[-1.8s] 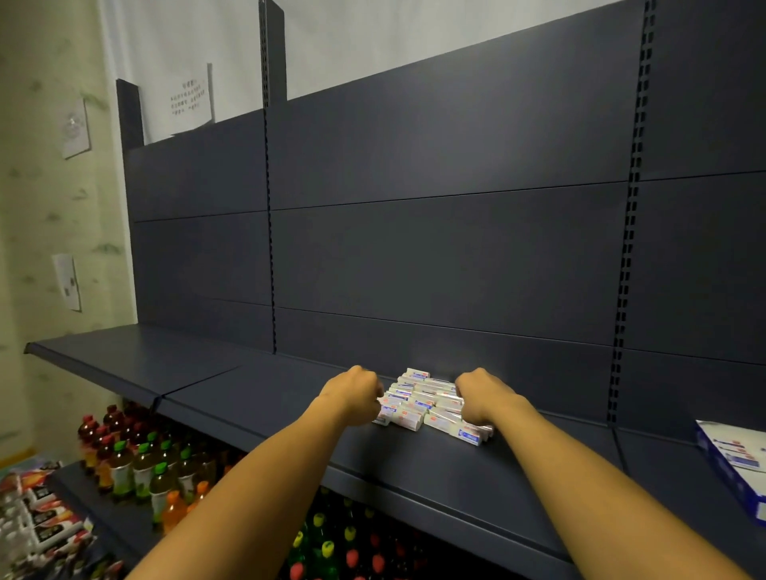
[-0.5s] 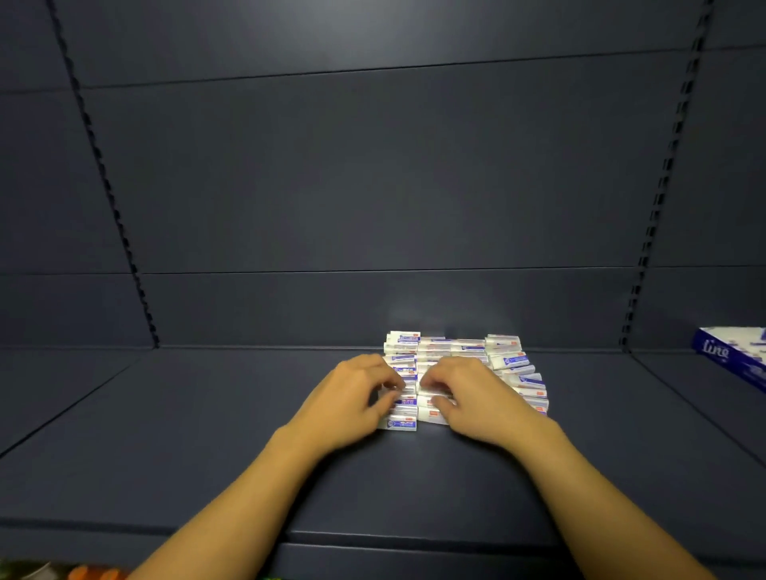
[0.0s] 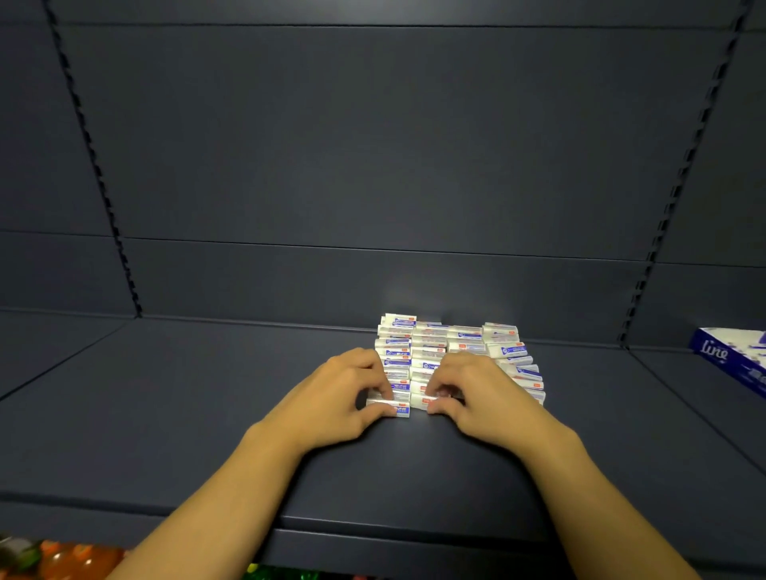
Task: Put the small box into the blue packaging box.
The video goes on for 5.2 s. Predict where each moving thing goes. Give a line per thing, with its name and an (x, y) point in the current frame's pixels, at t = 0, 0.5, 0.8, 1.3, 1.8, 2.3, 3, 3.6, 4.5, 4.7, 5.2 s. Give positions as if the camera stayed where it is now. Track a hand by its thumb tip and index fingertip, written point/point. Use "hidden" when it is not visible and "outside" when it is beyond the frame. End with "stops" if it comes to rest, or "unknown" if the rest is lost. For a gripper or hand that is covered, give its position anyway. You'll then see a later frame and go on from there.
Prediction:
small white box with blue label: (393, 409) (390, 409) (388, 409) (390, 390) (475, 347) (611, 382) outside outside outside outside outside
small white box with blue label: (424, 402) (423, 407) (432, 406) (430, 401) (531, 372) (710, 421) outside outside outside outside outside
left hand: (400, 407)/(393, 399) (391, 405)/(385, 398) (393, 408)/(391, 399) (380, 382)/(383, 378) (472, 340)/(477, 331) (614, 377)/(610, 372) outside outside outside outside outside/(762, 348)
right hand: (425, 403)/(427, 397) (426, 411)/(441, 409) (423, 423)/(422, 399) (427, 411)/(425, 398) (530, 378)/(524, 362) (715, 431)/(703, 413) outside outside outside outside outside

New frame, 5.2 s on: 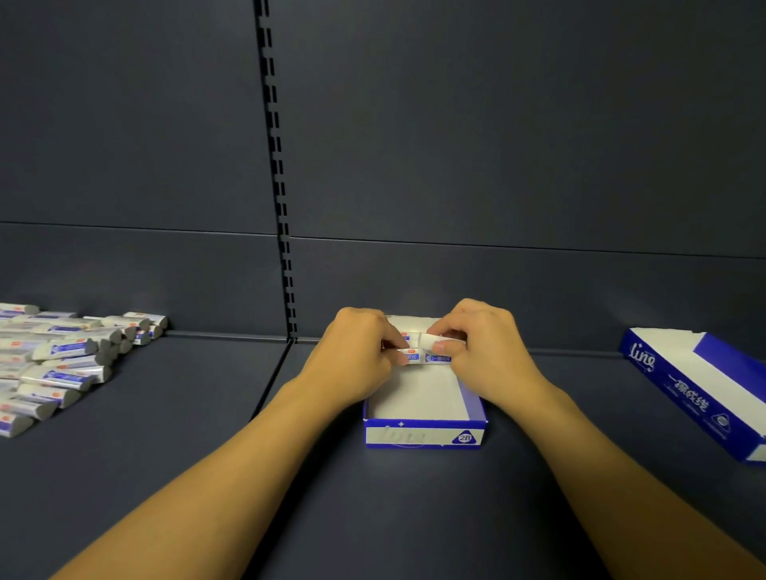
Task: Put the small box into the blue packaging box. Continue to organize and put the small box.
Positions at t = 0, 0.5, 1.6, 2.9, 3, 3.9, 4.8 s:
small white box with blue label: (409, 356) (401, 366) (401, 366) (395, 371) stops
small white box with blue label: (434, 342) (430, 349) (427, 357) (434, 368) stops
left hand: (402, 349)/(408, 341) (397, 359)/(399, 351) (390, 349)/(395, 338) (315, 335)/(326, 308) (300, 340)/(313, 317) (93, 365)/(93, 369) outside
right hand: (434, 338)/(429, 325) (429, 344)/(424, 332) (428, 352)/(421, 342) (430, 326)/(425, 317) (430, 324)/(435, 320) (290, 355)/(299, 332) outside

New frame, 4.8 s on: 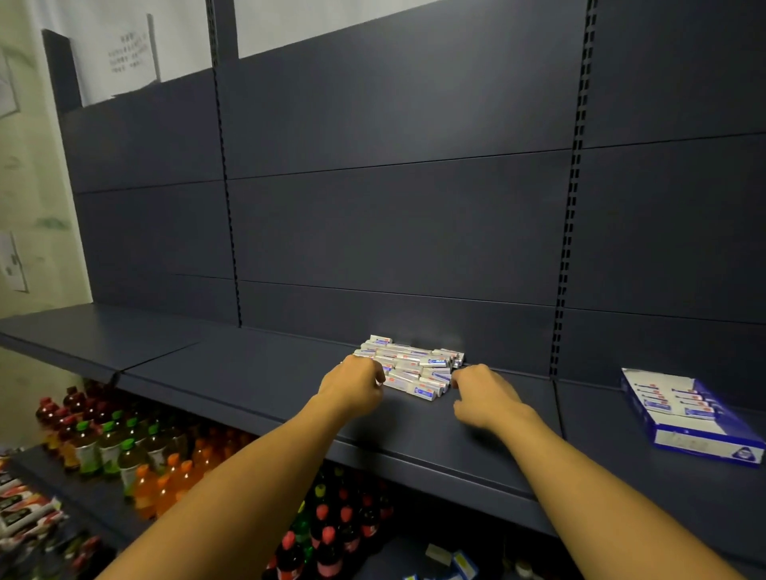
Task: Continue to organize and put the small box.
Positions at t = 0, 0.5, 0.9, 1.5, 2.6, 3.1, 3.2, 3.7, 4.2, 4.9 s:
small white box with blue label: (348, 377) (348, 377) (348, 377) (348, 377) (343, 382) (344, 380) (345, 381) (384, 396) (463, 399) (595, 427)
small white box with blue label: (370, 378) (370, 378) (370, 378) (370, 378) (373, 386) (374, 386) (375, 388) (425, 412) (533, 445) (701, 497)
left hand: (374, 381)/(381, 375) (357, 368)/(370, 358) (339, 366)/(350, 357) (339, 372)/(345, 367) (338, 381)/(346, 374) (336, 377)/(344, 375) (334, 377)/(343, 375) (372, 388)/(383, 388) (447, 392)/(460, 393) (574, 422)/(589, 422)
right hand: (465, 399)/(463, 396) (430, 377)/(423, 368) (391, 375)/(386, 365) (372, 381)/(367, 372) (364, 384)/(366, 368) (368, 386)/(367, 382) (370, 390)/(367, 385) (422, 408)/(420, 406) (534, 442)/(531, 437) (707, 492)/(696, 479)

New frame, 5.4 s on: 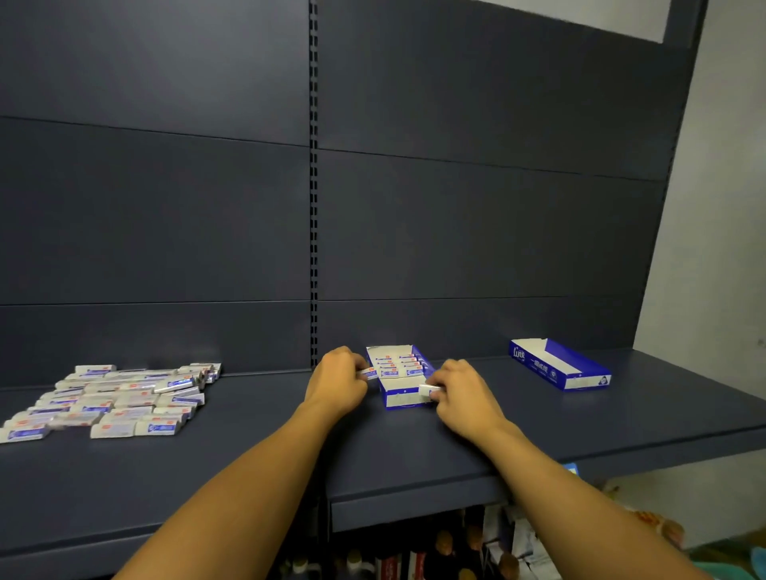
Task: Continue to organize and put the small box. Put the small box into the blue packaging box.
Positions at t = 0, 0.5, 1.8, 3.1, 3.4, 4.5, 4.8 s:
small white box with blue label: (367, 374) (380, 358) (392, 368) (396, 377) stops
small white box with blue label: (430, 390) (424, 357) (415, 353) (409, 371) (407, 376) (419, 375) (419, 375)
left hand: (357, 373)/(364, 367) (373, 359)/(379, 353) (386, 371)/(392, 362) (389, 375)/(390, 370) (391, 372)/(391, 366) (358, 352)/(357, 355) (315, 366)/(308, 377)
right hand: (433, 385)/(427, 376) (426, 357)/(420, 349) (414, 355)/(409, 349) (412, 367)/(406, 363) (407, 374)/(405, 369) (415, 356)/(410, 350) (396, 361)/(390, 354)

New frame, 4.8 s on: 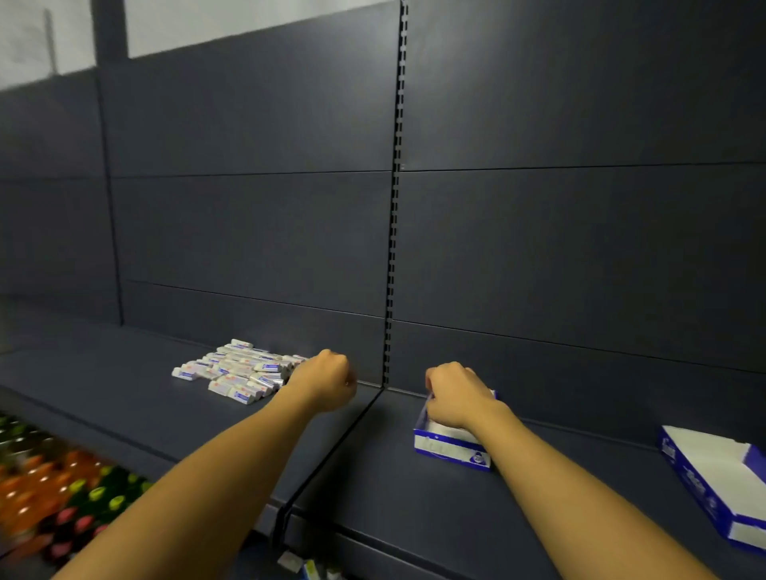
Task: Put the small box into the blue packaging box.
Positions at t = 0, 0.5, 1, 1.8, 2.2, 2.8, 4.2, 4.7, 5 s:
small white box with blue label: (184, 373) (184, 373) (184, 373) (184, 373) (184, 373) (184, 373) (172, 371) (202, 359) (227, 381)
small white box with blue label: (208, 373) (208, 373) (208, 373) (208, 373) (208, 373) (208, 373) (198, 375) (218, 366) (244, 396)
left hand: (345, 380)/(340, 389) (234, 389)/(234, 380) (149, 392)/(164, 392) (155, 364)/(173, 361) (172, 355)/(184, 350) (171, 365)/(182, 364) (165, 365)/(175, 363) (196, 356)/(206, 352) (220, 375)/(227, 375)
right hand: (433, 400)/(433, 391) (365, 408)/(367, 403) (258, 412)/(257, 408) (234, 367)/(238, 361) (208, 362)/(211, 352) (205, 382)/(208, 371) (199, 375)/(200, 371) (216, 368)/(214, 362) (240, 403)/(240, 391)

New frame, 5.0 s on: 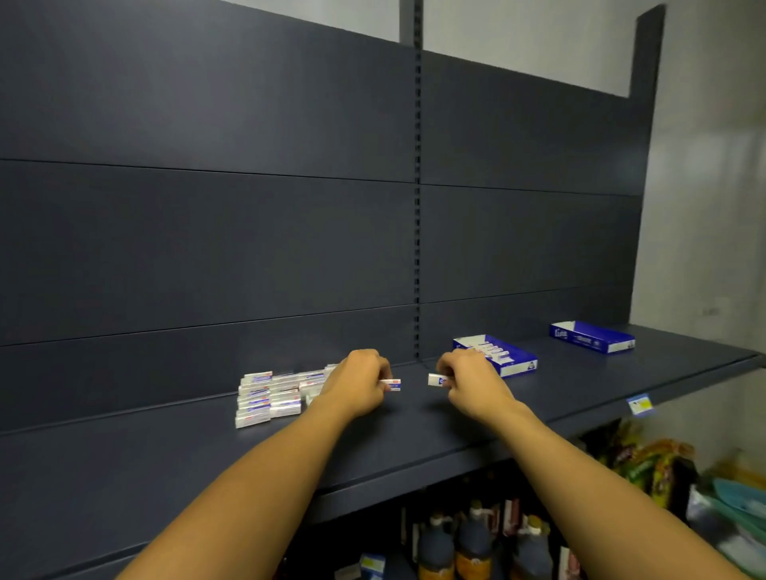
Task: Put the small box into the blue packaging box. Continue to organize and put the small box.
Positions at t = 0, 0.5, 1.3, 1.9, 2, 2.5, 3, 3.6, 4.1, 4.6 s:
small white box with blue label: (390, 384) (483, 382) (523, 367) (498, 344) (496, 343) (492, 341) (494, 354) (495, 357) stops
small white box with blue label: (438, 380) (552, 392) (588, 379) (538, 345) (533, 341) (503, 345) (501, 350) (501, 354) stops
left hand: (383, 381)/(385, 380) (467, 379)/(472, 378) (517, 368)/(511, 364) (491, 344)/(488, 339) (489, 343)/(486, 338) (484, 344)/(485, 339) (487, 354)/(485, 351) stops
right hand: (452, 382)/(441, 375) (561, 393)/(556, 388) (594, 382)/(588, 376) (542, 346)/(537, 343) (537, 342)/(530, 339) (507, 345)/(499, 342) (503, 349)/(498, 347) (504, 353)/(497, 351) (504, 356)/(496, 353) (503, 357)/(503, 354)

